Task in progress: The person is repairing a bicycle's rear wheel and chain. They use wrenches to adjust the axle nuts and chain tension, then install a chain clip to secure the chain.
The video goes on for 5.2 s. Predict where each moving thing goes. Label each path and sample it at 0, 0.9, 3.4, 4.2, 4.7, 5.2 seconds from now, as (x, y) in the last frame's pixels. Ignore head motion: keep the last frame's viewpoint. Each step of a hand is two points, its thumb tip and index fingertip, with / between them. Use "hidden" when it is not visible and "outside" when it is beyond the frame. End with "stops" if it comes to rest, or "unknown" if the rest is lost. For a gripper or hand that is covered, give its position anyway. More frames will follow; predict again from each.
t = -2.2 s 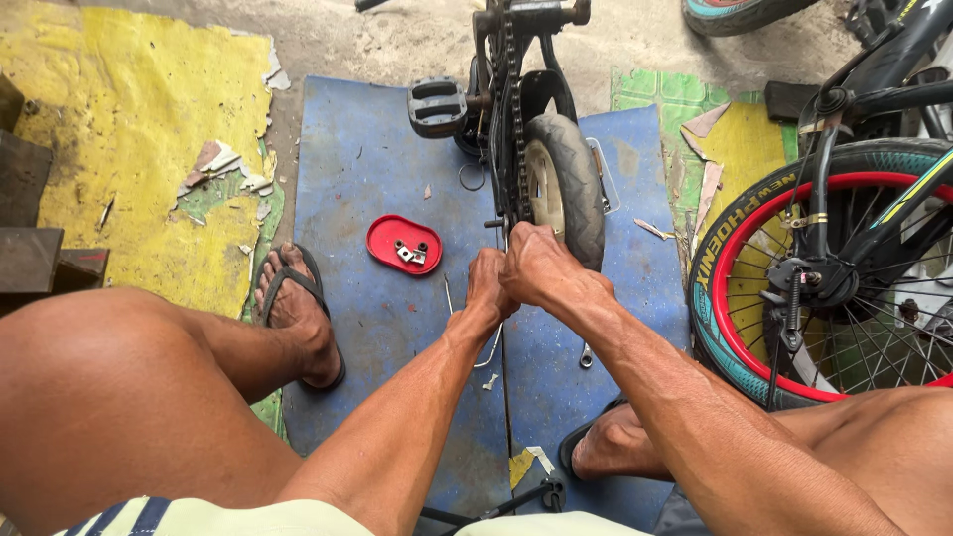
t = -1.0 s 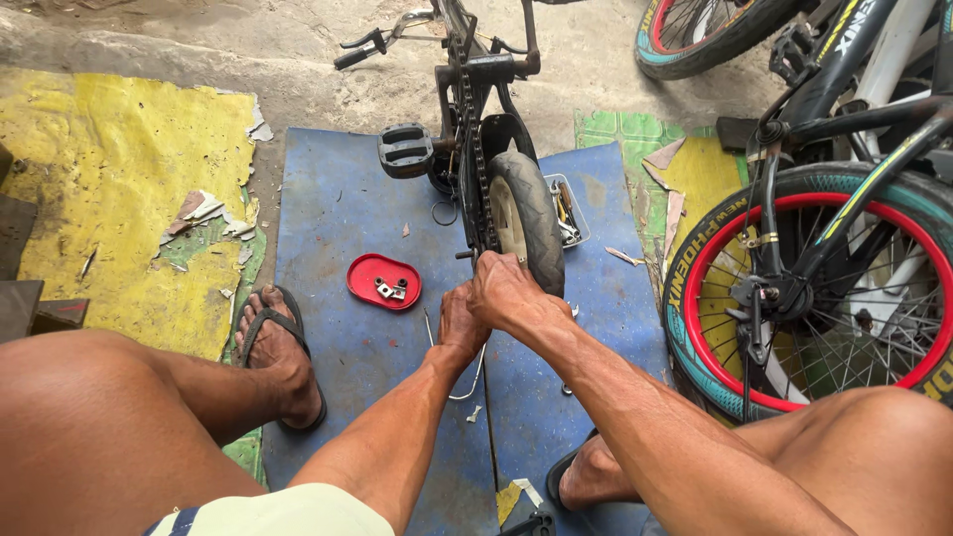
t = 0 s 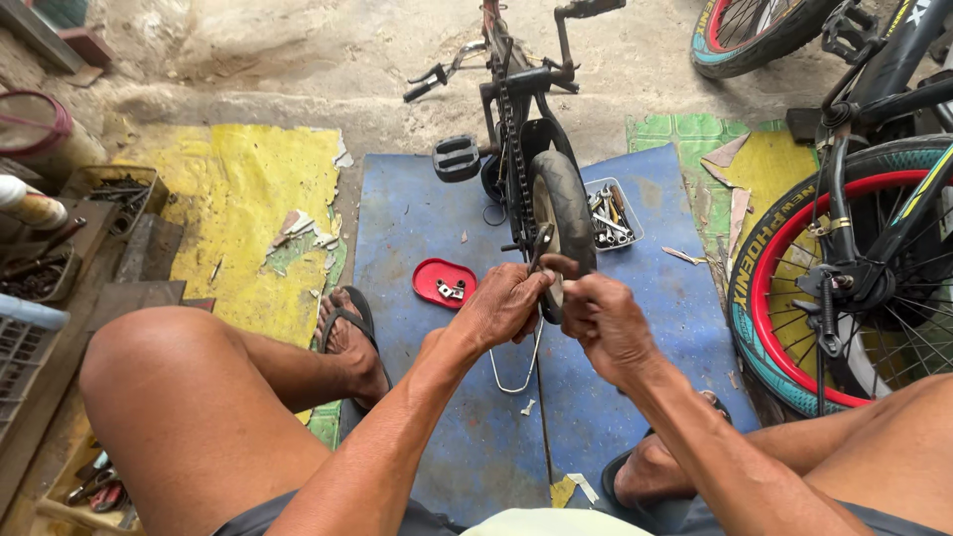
pair of dark open-end wrenches: (545, 262) (680, 234) (685, 231) (673, 249) (659, 268) (636, 267)
black bicycle pedal and crank: (456, 158) (456, 158) (429, 89) (437, 137) (441, 160) (433, 114)
left hand: (546, 272)/(531, 313) (508, 165)/(508, 177) (423, 74)/(428, 68) unknown
right hand: (570, 284)/(547, 266) (665, 211)/(663, 236) (677, 209)/(674, 230) (661, 233)/(655, 251) (648, 248)/(648, 263) (632, 276)/(637, 289)

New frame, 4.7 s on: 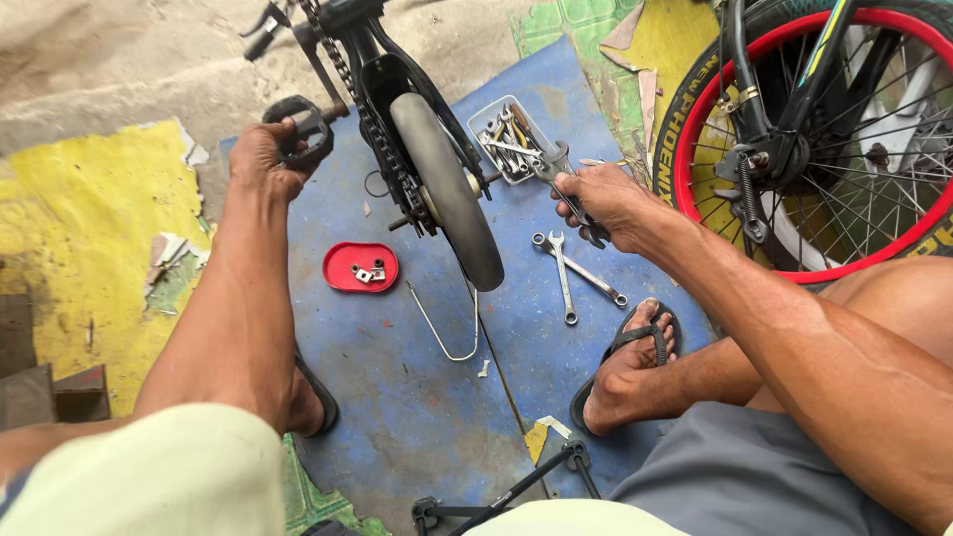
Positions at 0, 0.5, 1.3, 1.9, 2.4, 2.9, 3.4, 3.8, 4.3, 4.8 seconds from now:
pair of dark open-end wrenches: (573, 198) (553, 201) (536, 296) (529, 260) (528, 275) stops
U-shaped metal wire stay: (451, 328) (451, 328) (451, 328) (451, 328) (451, 328) (459, 343) (471, 345) (468, 344) (465, 345) (481, 318)
black bicycle pedal and crank: (299, 132) (254, 84) (261, 109) stops
left hand: (297, 116)/(288, 105) (250, 73)/(258, 79) (367, 170)/(369, 180) (448, 279)/(446, 289) (439, 264)/(447, 269) (445, 277)/(452, 278) (448, 276)/(448, 280) (459, 281)/(449, 281) (430, 292)/(427, 303) (431, 314)/(416, 323)
right hand: (557, 177)/(562, 194) (551, 208)/(558, 221) (527, 302)/(532, 310) (527, 271)/(536, 269) (470, 313)/(489, 312) (461, 329)/(470, 317) (464, 323)/(476, 317) (465, 321)/(475, 311) (469, 317)/(472, 312) (487, 298)/(496, 297)

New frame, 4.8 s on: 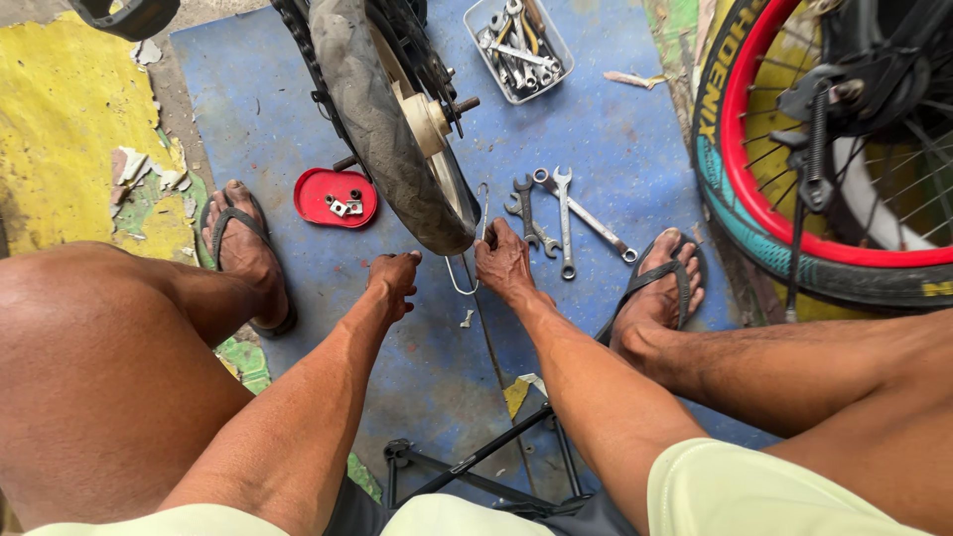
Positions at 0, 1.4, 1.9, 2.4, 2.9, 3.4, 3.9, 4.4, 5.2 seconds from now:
U-shaped metal wire stay: (466, 265) (424, 190) (411, 201) (407, 200) (409, 197) (408, 197) (408, 196) (410, 195) (419, 196)
left hand: (417, 252)/(404, 260) (417, 183)/(424, 179) (393, 170)/(402, 172) (388, 171)/(399, 175) (384, 160)/(399, 166) (395, 161)/(406, 165) (395, 166)/(406, 163) (396, 167)/(408, 172) (413, 177)/(413, 173)
right hand: (480, 239)/(490, 238) (474, 150)/(473, 148) (472, 141)/(470, 147) (471, 140)/(472, 146) (471, 141)/(470, 145) (482, 135)/(480, 146) (479, 129)/(477, 138) (469, 136)/(466, 141) (485, 162)/(477, 148)

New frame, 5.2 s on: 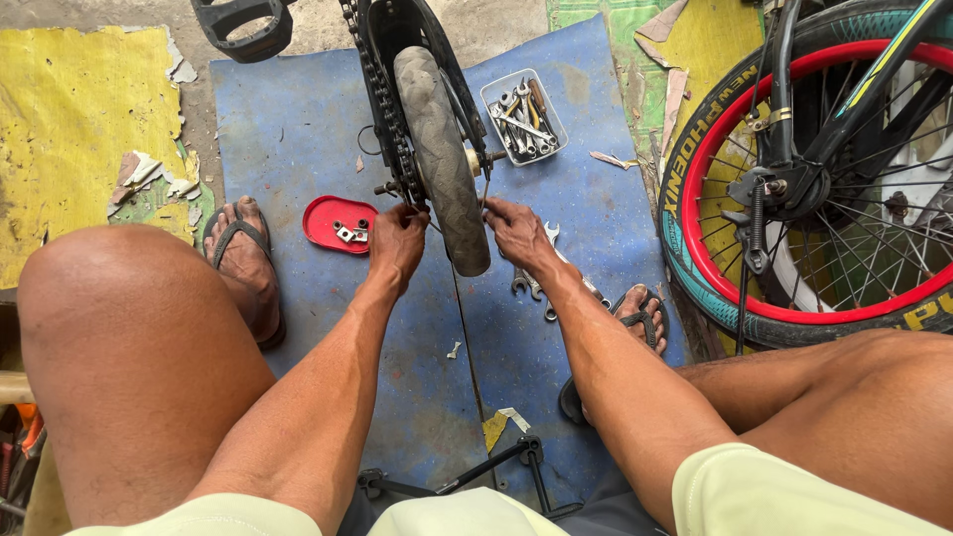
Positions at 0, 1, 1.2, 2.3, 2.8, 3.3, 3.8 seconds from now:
left hand: (423, 214)/(422, 211) (457, 236)/(445, 238) (454, 237)/(451, 238) (348, 258)/(345, 251) (357, 248)/(351, 235) (360, 247)/(348, 236) (366, 248)/(356, 243)
right hand: (487, 210)/(480, 197) (555, 273)/(552, 267) (524, 274)/(522, 270) (370, 244)/(365, 228) (370, 236)/(374, 229) (373, 237)/(376, 231) (378, 244)/(380, 241)

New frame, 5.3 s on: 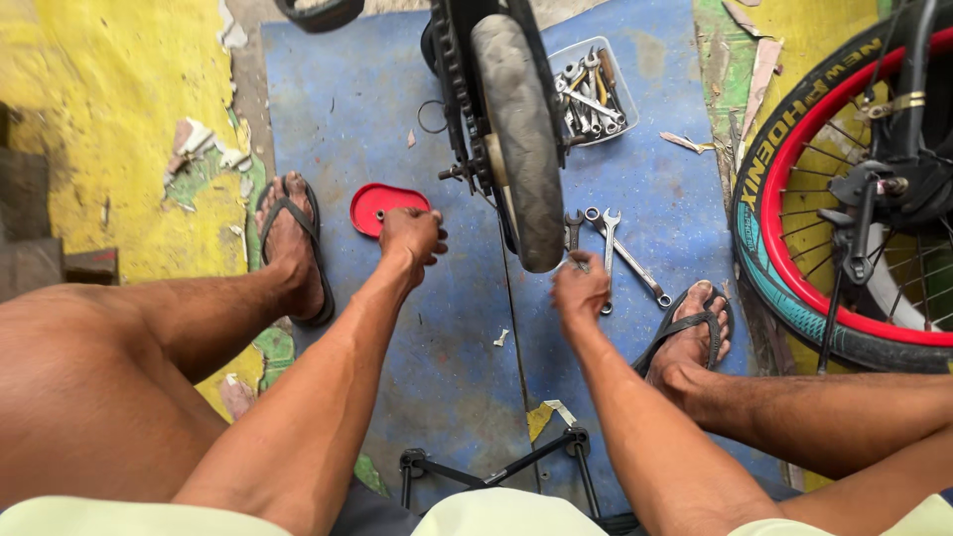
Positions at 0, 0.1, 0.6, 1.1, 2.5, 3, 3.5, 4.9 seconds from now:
small square metal clip: (578, 264) (578, 249) (581, 142) (567, 142) (559, 143) (563, 136) (560, 138) hidden
small square metal clip: hidden hidden (424, 158) (438, 167) (447, 164) (449, 167) (447, 170) hidden
left hand: (437, 214)/(440, 223) (423, 187)/(426, 194) (421, 140)/(422, 140) (439, 148)/(439, 145) (444, 152)/(449, 145) (444, 155)/(449, 148) (445, 157)/(448, 149) (442, 149)/(442, 143)
right hand: (566, 264)/(568, 255) (590, 230)/(587, 223) (586, 140)/(583, 150) (580, 123)/(569, 136) (570, 136)/(564, 135) (573, 133)/(565, 133) (571, 157)/(562, 133) (555, 131)/(553, 124)

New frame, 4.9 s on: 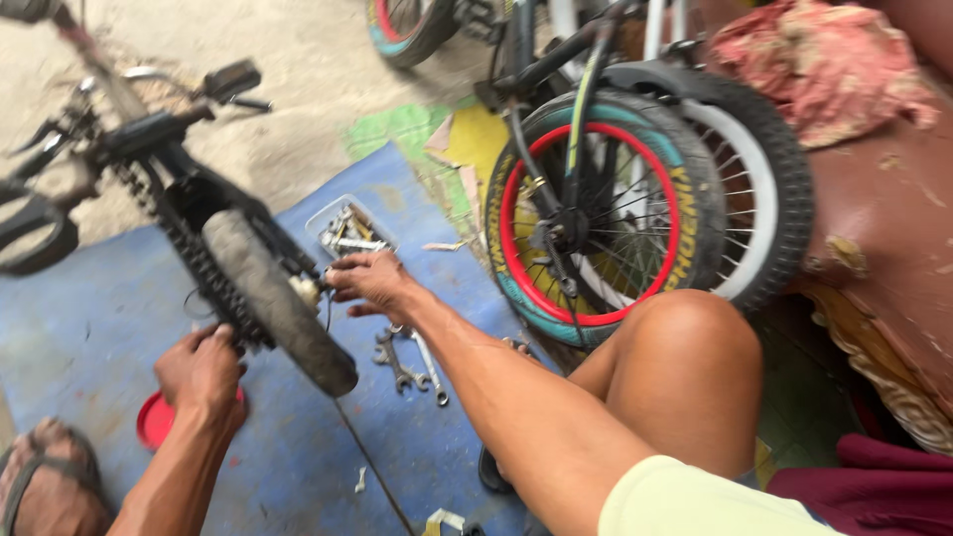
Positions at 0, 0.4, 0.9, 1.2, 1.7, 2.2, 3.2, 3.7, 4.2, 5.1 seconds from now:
left hand: (227, 327)/(227, 321) (228, 340)/(225, 335) (234, 331)/(238, 323) (233, 333)/(236, 328) (236, 336)/(238, 331) (238, 337)/(237, 331) (213, 378)/(229, 375) (200, 441)/(197, 453) (239, 421)/(237, 410) (246, 421)/(245, 414)
right hand: (325, 276)/(324, 270) (313, 273)/(314, 270) (332, 275)/(326, 272) (334, 278)/(327, 271) (335, 275)/(328, 271) (333, 264)/(337, 265) (347, 257)/(345, 275) (399, 285)/(404, 293) (416, 329)/(421, 334) (407, 343)/(412, 346)

